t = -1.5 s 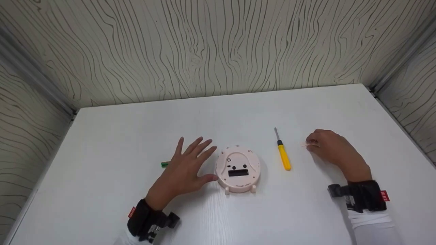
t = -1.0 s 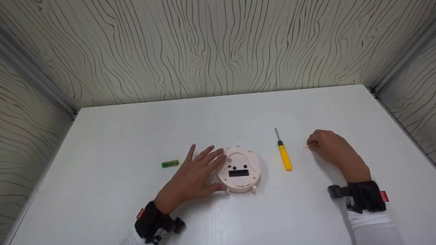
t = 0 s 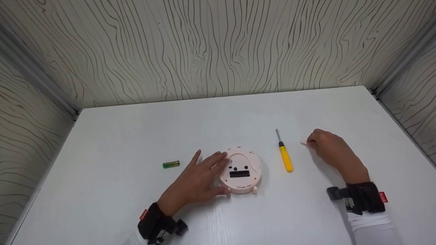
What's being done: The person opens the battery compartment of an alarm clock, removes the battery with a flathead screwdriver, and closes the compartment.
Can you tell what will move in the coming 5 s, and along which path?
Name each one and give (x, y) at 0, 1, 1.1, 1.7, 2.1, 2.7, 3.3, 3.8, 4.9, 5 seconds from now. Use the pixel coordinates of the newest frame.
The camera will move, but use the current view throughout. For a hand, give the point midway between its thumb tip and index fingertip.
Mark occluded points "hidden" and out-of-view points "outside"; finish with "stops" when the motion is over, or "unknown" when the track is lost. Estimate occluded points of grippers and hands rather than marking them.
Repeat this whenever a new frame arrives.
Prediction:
small pink battery cover: (306, 144) (298, 139) (295, 139) (282, 142) (271, 147) (253, 153) (240, 171) (237, 174) stops
right hand: (314, 151) (306, 147) (302, 147) (291, 151) (279, 156) (262, 168) (252, 179) (248, 180) stops

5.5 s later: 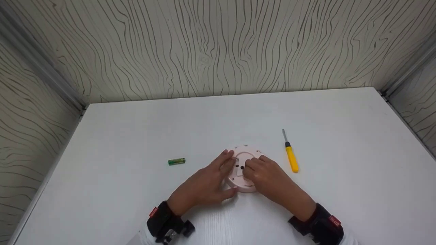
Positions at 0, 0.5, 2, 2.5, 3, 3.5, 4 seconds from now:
right hand: (251, 178) (249, 180) (252, 182) (249, 182) (254, 172) (258, 172) (263, 174)

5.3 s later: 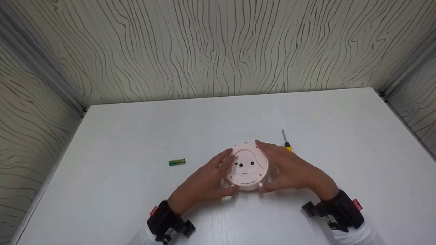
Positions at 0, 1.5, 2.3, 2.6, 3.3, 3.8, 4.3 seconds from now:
small pink battery cover: (245, 170) (243, 171) (239, 177) (238, 176) (234, 173) hidden hidden
right hand: (262, 171) (258, 171) (252, 176) (252, 177) (258, 172) (258, 171) (255, 175)

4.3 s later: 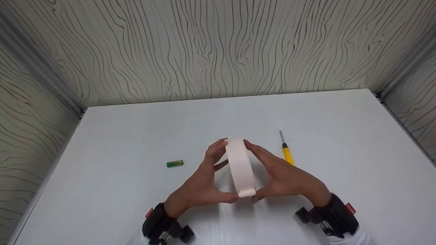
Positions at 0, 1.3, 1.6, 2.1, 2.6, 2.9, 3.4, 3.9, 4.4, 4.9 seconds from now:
pink round alarm clock: (240, 167) (242, 162) (244, 159) (244, 162) (244, 164) (244, 166) (243, 168) (243, 171) stops
right hand: (253, 176) (255, 168) (257, 166) (256, 168) (255, 170) (255, 171) (254, 174) (254, 176) stops

